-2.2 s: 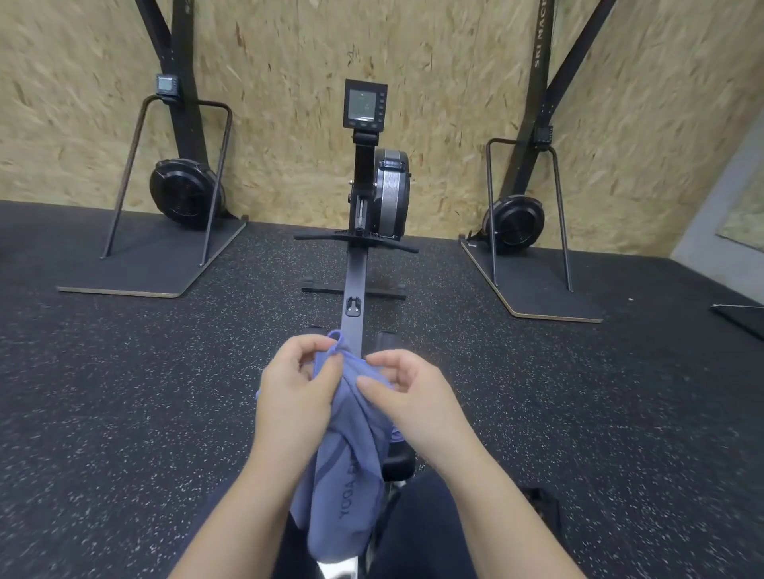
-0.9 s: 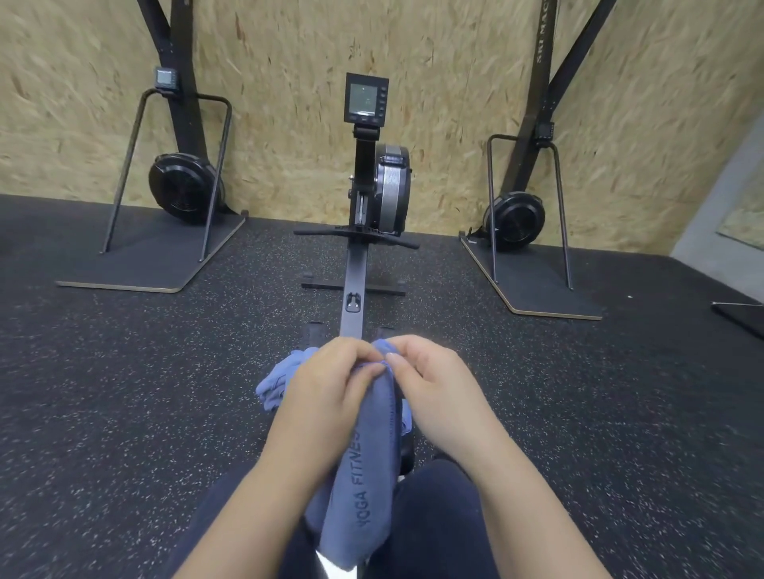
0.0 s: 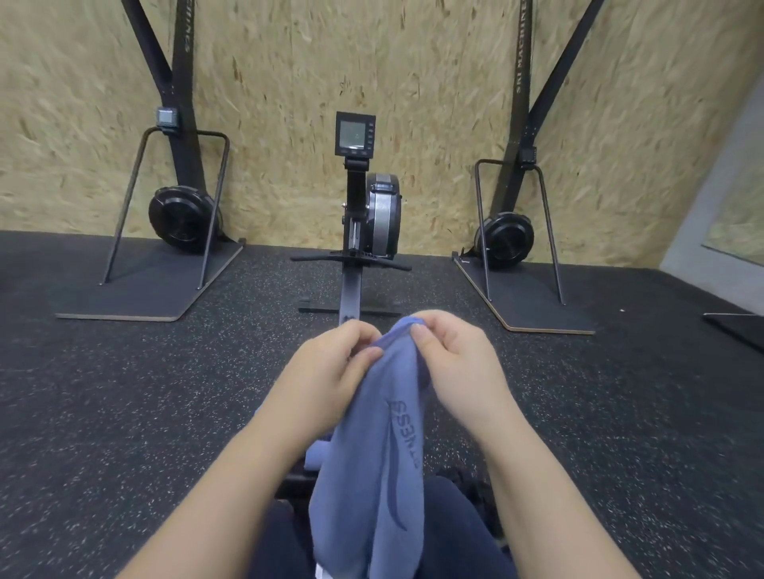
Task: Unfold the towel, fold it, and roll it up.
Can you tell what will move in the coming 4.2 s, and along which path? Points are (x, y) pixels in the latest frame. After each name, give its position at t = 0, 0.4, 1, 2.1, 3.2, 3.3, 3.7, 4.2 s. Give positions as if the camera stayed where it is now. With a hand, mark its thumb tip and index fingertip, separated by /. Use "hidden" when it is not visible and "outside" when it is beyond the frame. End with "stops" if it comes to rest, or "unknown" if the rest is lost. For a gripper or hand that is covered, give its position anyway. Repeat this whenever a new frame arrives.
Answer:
blue Yoga Fitness towel: (375, 460) (407, 415) (404, 400) (412, 409) (426, 445) (416, 450) (395, 472) (402, 472)
left hand: (379, 348)/(386, 352) (360, 334)/(371, 337) (270, 303)/(260, 308) (268, 286)/(250, 308) (390, 304)/(406, 309) (401, 303)/(409, 317) (430, 312)/(414, 312) (422, 312)/(398, 311)
right hand: (417, 323)/(395, 328) (487, 265)/(463, 268) (573, 290)/(552, 290) (591, 274)/(571, 286) (427, 289)/(428, 300) (419, 295)/(418, 305) (423, 289)/(410, 297) (412, 306)/(410, 307)

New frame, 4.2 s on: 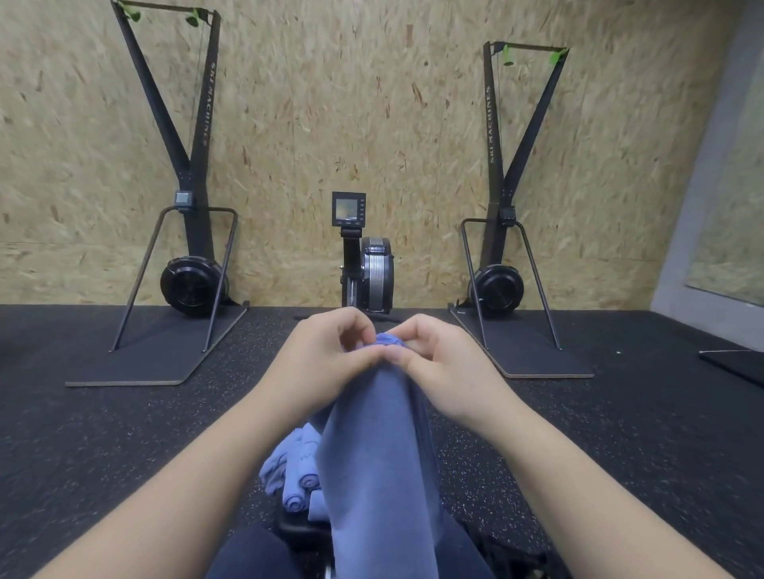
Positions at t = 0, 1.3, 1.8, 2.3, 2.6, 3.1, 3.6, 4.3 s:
blue Yoga Fitness towel: (380, 466) (368, 440) (361, 441) (369, 449) (368, 448) (363, 421) (366, 424) (369, 441)
left hand: (391, 350)/(373, 349) (342, 363)/(321, 356) (326, 393)/(332, 386) (334, 421)/(339, 413) (330, 425)/(337, 415) (334, 393)/(336, 389) (341, 387)/(342, 384) (346, 403)/(344, 393)
right hand: (382, 345)/(380, 346) (436, 337)/(433, 345) (405, 390)/(406, 388) (407, 414)/(408, 413) (402, 419)/(404, 418) (397, 394)/(395, 393) (396, 387)/(392, 386) (393, 402)/(389, 400)

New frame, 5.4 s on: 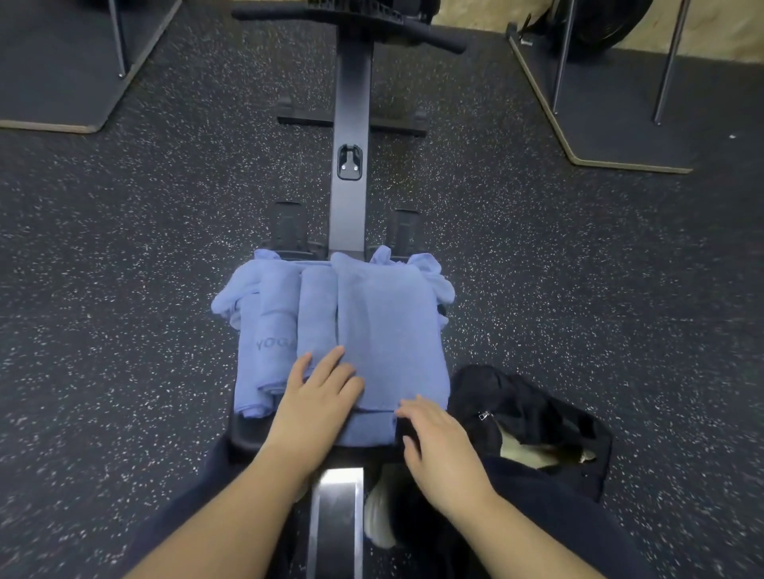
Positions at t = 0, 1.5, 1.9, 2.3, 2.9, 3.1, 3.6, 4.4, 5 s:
left hand: (339, 396)/(348, 391) (356, 377)/(341, 390) (353, 373)/(335, 374) (360, 390)/(362, 391) (363, 376)/(357, 374) (356, 371)/(356, 370) (349, 366)/(352, 368) (359, 348)/(348, 360) (369, 375)/(350, 359)
right hand: (408, 446)/(394, 417) (433, 378)/(428, 376) (428, 368)/(435, 363) (432, 389)/(419, 381) (412, 384)/(414, 378) (414, 372)/(413, 372) (424, 348)/(422, 351) (420, 342)/(423, 353) (420, 378)/(416, 356)

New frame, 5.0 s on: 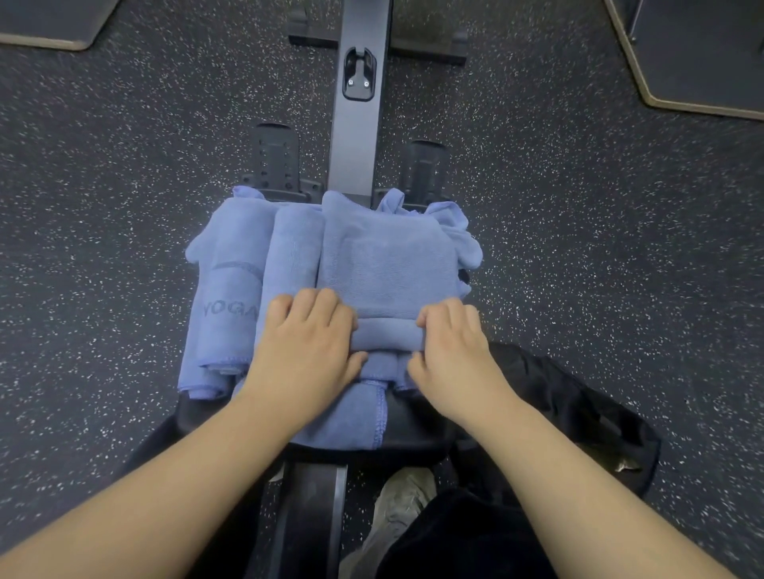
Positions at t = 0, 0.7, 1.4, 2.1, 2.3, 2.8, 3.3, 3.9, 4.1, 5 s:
blue Yoga Fitness towel: (388, 290) (390, 284) (391, 306) (390, 304) (390, 304) (390, 292) (392, 284) (393, 279) (394, 278) (394, 327)
left hand: (357, 355)/(333, 332) (344, 311)/(341, 309) (348, 317)/(329, 330) (354, 374)/(349, 331) (361, 346)/(349, 323) (346, 337)/(359, 318) (338, 310)/(354, 296) (367, 310)/(354, 288) (350, 293)/(356, 287) (359, 345)/(354, 338)
right hand: (426, 362)/(423, 334) (425, 311)/(420, 308) (422, 325)/(428, 336) (429, 348)/(419, 338) (421, 367)/(418, 335) (421, 318)/(413, 310) (425, 308)/(420, 301) (419, 318)/(417, 282) (421, 311)/(417, 283) (415, 344)/(420, 330)

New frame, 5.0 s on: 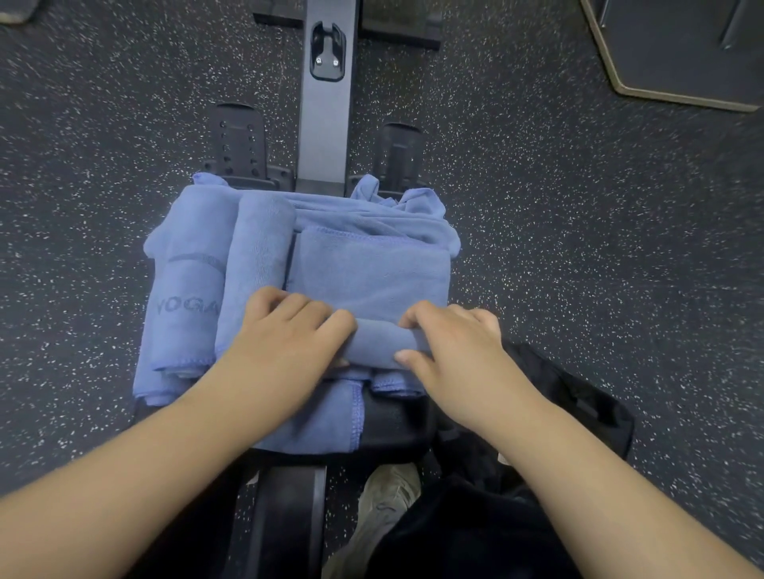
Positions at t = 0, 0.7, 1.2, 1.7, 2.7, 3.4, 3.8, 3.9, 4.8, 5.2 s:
blue Yoga Fitness towel: (370, 320) (372, 306) (371, 294) (373, 301) (376, 282) (356, 255) (353, 273) (352, 273) (322, 280) (320, 283)
left hand: (333, 341)/(328, 333) (331, 335)/(355, 301) (332, 314)/(351, 272) (305, 322)/(352, 277) (351, 318)/(371, 269) (363, 286)/(368, 215) (362, 304)/(361, 220) (359, 301)/(362, 221) (291, 326)/(240, 241) (285, 330)/(252, 238)
right hand: (392, 338)/(397, 322) (399, 308)/(403, 300) (389, 332)/(394, 296) (388, 302)/(385, 289) (394, 316)/(395, 273) (364, 288)/(371, 241) (359, 284)/(363, 243) (356, 283)/(354, 224) (303, 298)/(318, 233) (300, 295)/(324, 242)

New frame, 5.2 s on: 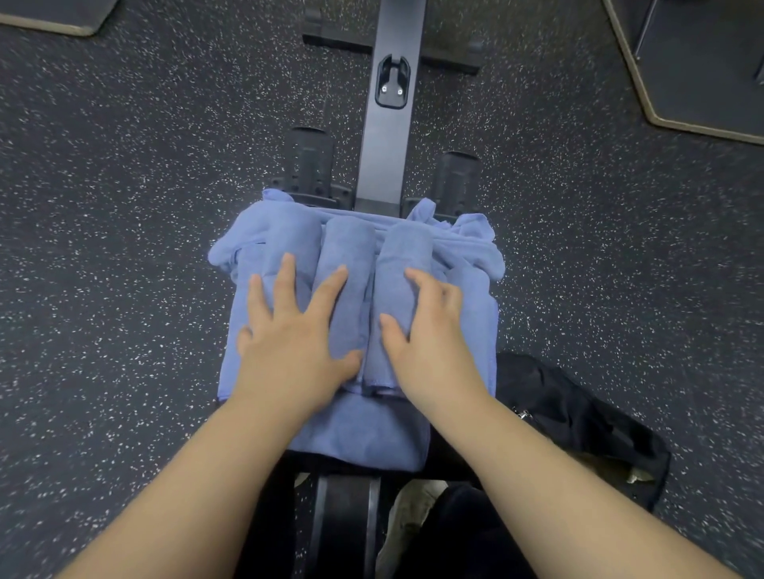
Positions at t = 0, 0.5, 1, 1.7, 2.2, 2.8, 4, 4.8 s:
left hand: (364, 346)/(339, 259) (361, 310)/(350, 263) (385, 306)/(411, 283) (298, 258)/(281, 206) (331, 286)/(308, 222) (352, 304)/(321, 225) (421, 319)/(411, 254) (414, 298)/(401, 255)
right hand: (381, 315)/(403, 265) (377, 312)/(407, 265) (392, 303)/(421, 263) (384, 297)/(423, 252) (387, 299)/(424, 251) (381, 309)/(427, 250) (442, 259)/(430, 245) (412, 229)/(402, 217)

